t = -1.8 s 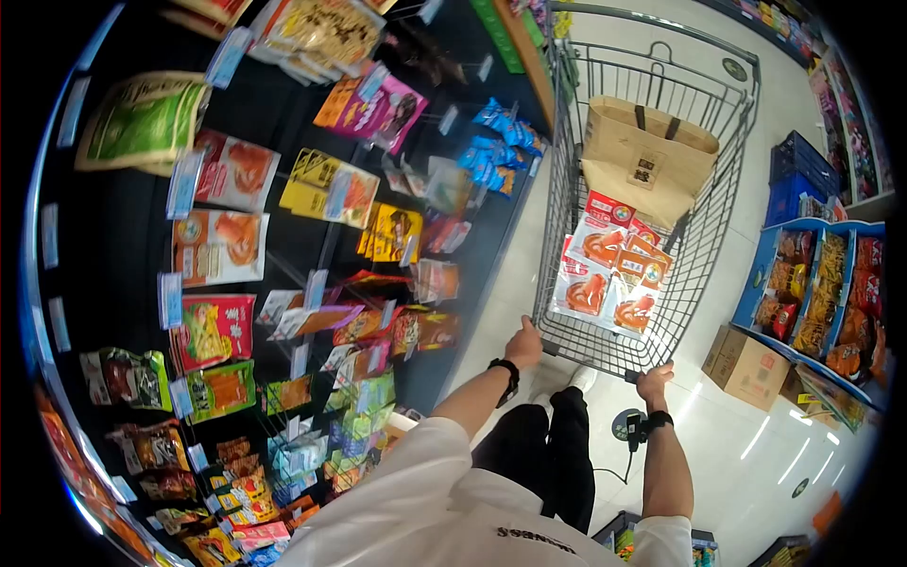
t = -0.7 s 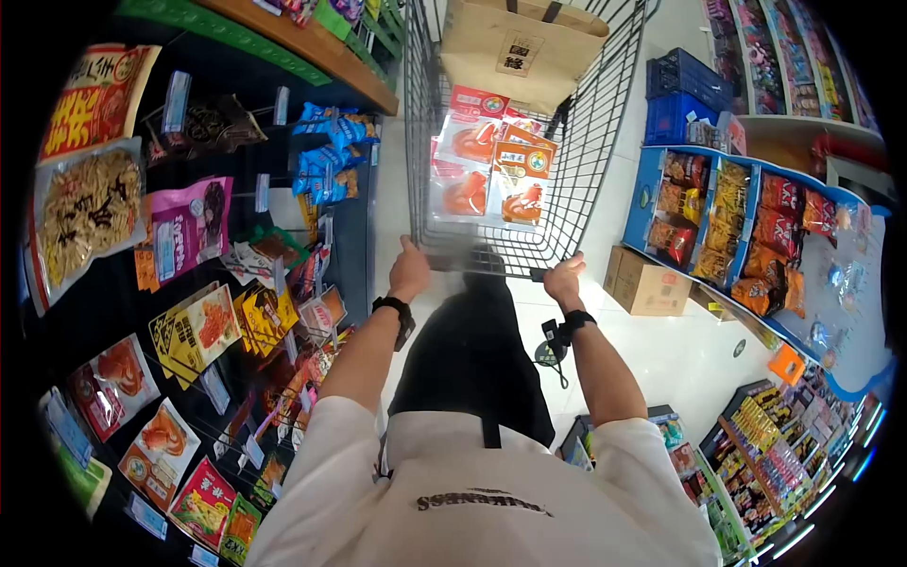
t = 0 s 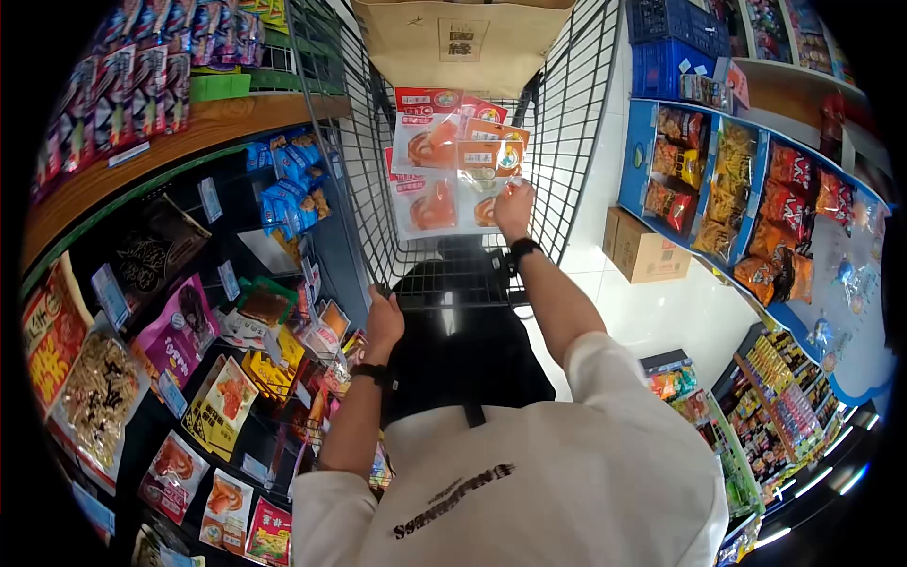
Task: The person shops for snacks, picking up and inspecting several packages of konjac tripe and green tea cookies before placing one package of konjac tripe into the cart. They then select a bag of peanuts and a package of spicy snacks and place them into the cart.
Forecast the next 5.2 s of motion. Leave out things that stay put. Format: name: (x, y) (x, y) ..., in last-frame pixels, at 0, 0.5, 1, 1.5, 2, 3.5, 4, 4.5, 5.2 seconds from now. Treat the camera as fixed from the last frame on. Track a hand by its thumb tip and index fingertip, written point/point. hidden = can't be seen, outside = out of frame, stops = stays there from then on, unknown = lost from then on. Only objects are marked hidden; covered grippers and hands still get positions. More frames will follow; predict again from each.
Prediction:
metal shopping cart: (461, 149) (446, 174) (450, 164) stops
orange konjac tripe packet: (489, 189) (494, 188) (492, 186) (335, 350) (352, 475) (271, 533) (250, 520) (237, 528) (236, 518)
left hand: (392, 296)/(374, 287) (392, 294)/(377, 284) (391, 350)/(385, 335) (364, 503)/(345, 492) (359, 552)/(353, 546) outside (260, 555)/(253, 546) (253, 551)/(253, 550) (268, 534)/(263, 528)
right hand: (498, 192)/(507, 194) (502, 191)/(515, 193) (490, 240)/(493, 238) (354, 474)/(343, 458) (357, 535)/(356, 530) (268, 566)/(266, 559) (244, 550)/(243, 539) (229, 549)/(218, 543) (262, 537)/(246, 531)

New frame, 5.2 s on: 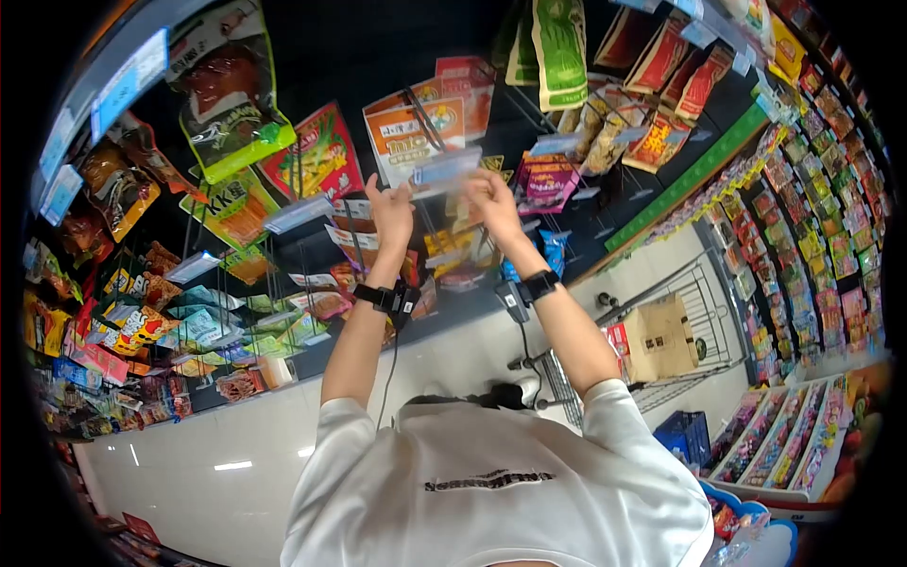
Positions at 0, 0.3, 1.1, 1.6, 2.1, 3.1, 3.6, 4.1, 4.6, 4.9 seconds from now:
orange konjac tripe packet: hidden hidden (593, 386) (593, 386) (593, 386) (642, 345) (563, 300) (500, 304) (503, 305) (505, 283)
left hand: (404, 186)/(380, 178) (442, 231)/(431, 214) (611, 353)/(613, 353) (585, 381)/(582, 382) (580, 382)/(576, 385) (616, 350)/(615, 347) (560, 313)/(557, 293) (485, 332)/(484, 312) (482, 331)/(484, 314) (484, 295)/(483, 284)
right hand: (471, 191)/(474, 173) (548, 281)/(545, 268) (621, 403)/(619, 399) (587, 400)/(586, 405) (595, 392)/(593, 402) (648, 364)/(648, 368) (603, 319)/(594, 303) (528, 315)/(519, 311) (545, 263)/(534, 261) (542, 243)/(532, 244)

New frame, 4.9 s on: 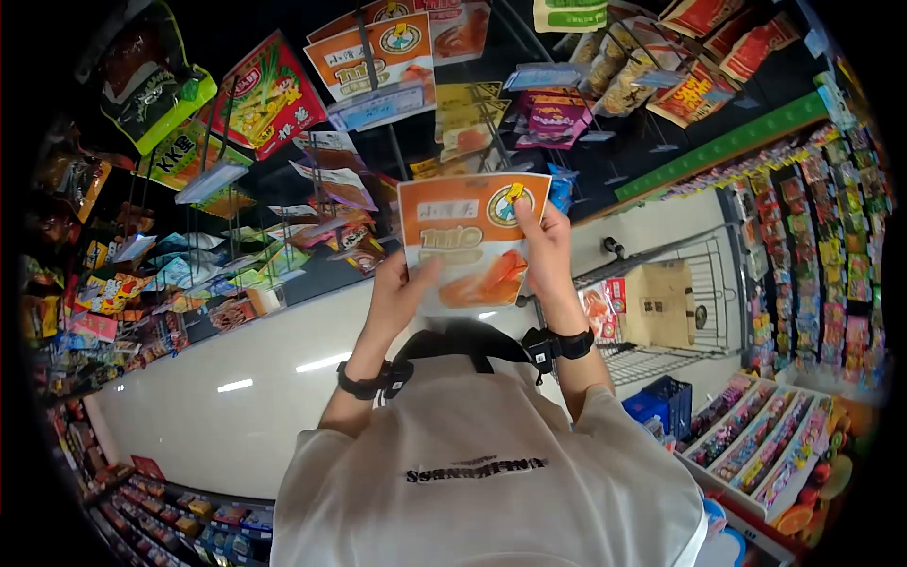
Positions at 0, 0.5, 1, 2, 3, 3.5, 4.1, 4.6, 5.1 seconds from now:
orange konjac tripe packet: (471, 244) (432, 190) (383, 137) (377, 80) (382, 86) stops
left hand: (437, 262)/(440, 246) (390, 174)/(392, 167) (335, 123)/(336, 111) (336, 66)/(341, 60) (392, 194)/(360, 169) (417, 220)/(408, 197) (416, 236)/(405, 200) (470, 273)/(468, 262) (552, 372)/(555, 359)
right hand: (518, 203)/(506, 201) (476, 152)/(463, 155) (424, 90)/(413, 94) (406, 49)/(399, 57) (456, 178)/(455, 170) (496, 260)/(493, 252) (547, 342)/(545, 335) (594, 417)/(590, 411) (598, 451)/(595, 443)

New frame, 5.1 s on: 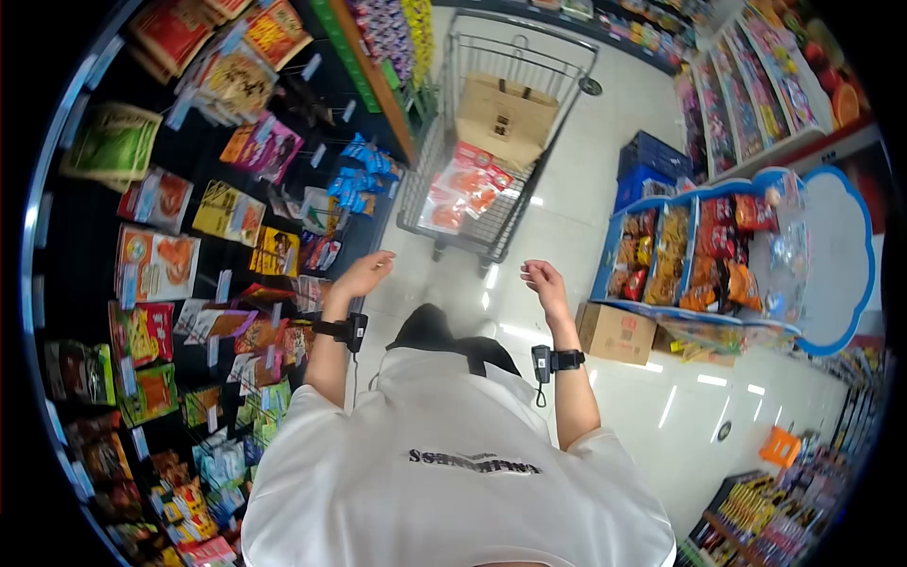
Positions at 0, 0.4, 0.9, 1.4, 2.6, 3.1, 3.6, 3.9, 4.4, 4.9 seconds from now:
red konjac tripe packet: (445, 211) (445, 211) (445, 211) (445, 211) (460, 182) (440, 127) (430, 200) (372, 229) (245, 261) (197, 225)
left hand: (393, 266)/(394, 256) (415, 219)/(416, 214) (434, 188)/(435, 188) (443, 211)/(442, 212) (426, 202)/(426, 200) (422, 133)/(439, 135) (419, 214)/(420, 206) (361, 245)/(359, 237) (232, 278)/(237, 268) (178, 241)/(186, 237)
right hand: (532, 266)/(525, 265) (534, 239)/(528, 238) (500, 193)/(497, 196) (465, 219)/(465, 223) (464, 193)/(464, 195) (465, 152)/(462, 151) (447, 190)/(443, 191) (384, 206)/(382, 212) (238, 226)/(240, 229) (190, 198)/(191, 200)

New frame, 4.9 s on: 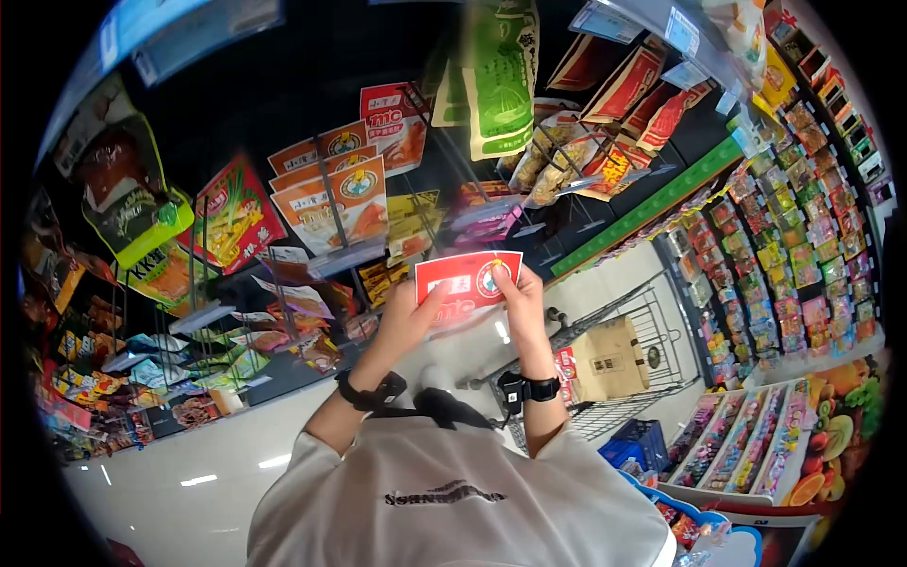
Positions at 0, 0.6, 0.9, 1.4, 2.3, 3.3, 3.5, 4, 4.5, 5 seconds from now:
red konjac tripe packet: (465, 289) (476, 231) (471, 219) (467, 214) (435, 193) (408, 164) stops
left hand: (443, 287)/(444, 283) (444, 231)/(446, 222) (446, 216)/(447, 208) (442, 206)/(443, 205) (415, 191)/(409, 186) (403, 184)/(392, 192) (410, 210)/(391, 211) (434, 263)/(431, 257) (456, 343)/(453, 329) (549, 393)/(550, 393)
right hand: (498, 269)/(489, 265) (504, 209)/(497, 204) (496, 201)/(490, 192) (491, 189)/(483, 186) (464, 185)/(459, 189) (443, 178)/(444, 172) (441, 200)/(442, 208) (466, 245)/(465, 239) (479, 343)/(477, 333) (564, 414)/(556, 410)

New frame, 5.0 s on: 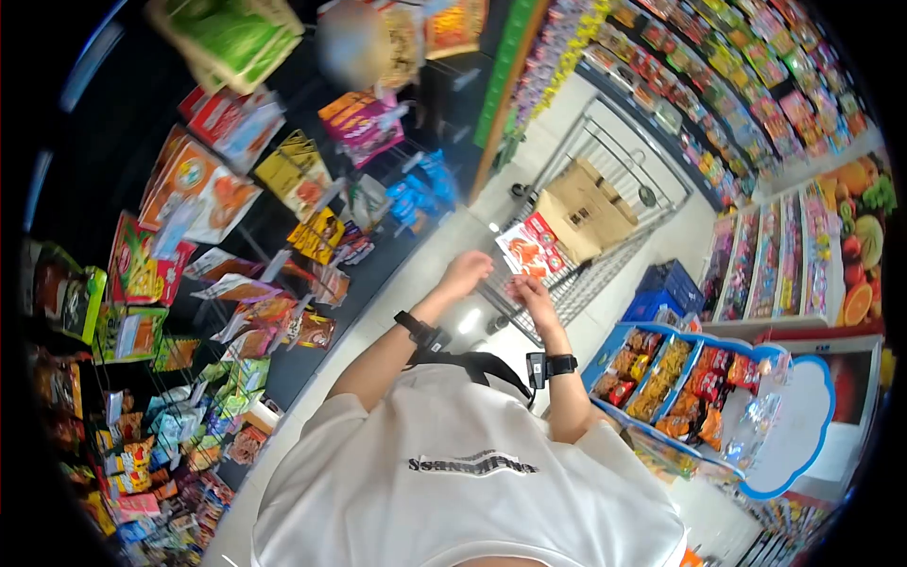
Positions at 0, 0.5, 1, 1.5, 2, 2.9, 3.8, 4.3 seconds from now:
red konjac tripe packet: (529, 245) (529, 245) (529, 245) (529, 245) (521, 250) (604, 206) (600, 317) (561, 346)
left hand: (485, 262)/(489, 262) (560, 301)/(557, 305) (535, 270)/(533, 272) (514, 291)/(512, 292) (515, 290)/(514, 291) (544, 221)/(560, 248) (587, 336)/(585, 324) (540, 340)/(538, 338)
right hand: (519, 279)/(511, 279) (600, 322)/(593, 319) (568, 301)/(562, 301) (530, 282)/(528, 282) (520, 265)/(517, 266) (608, 235)/(604, 234) (603, 351)/(594, 342) (577, 346)/(564, 345)

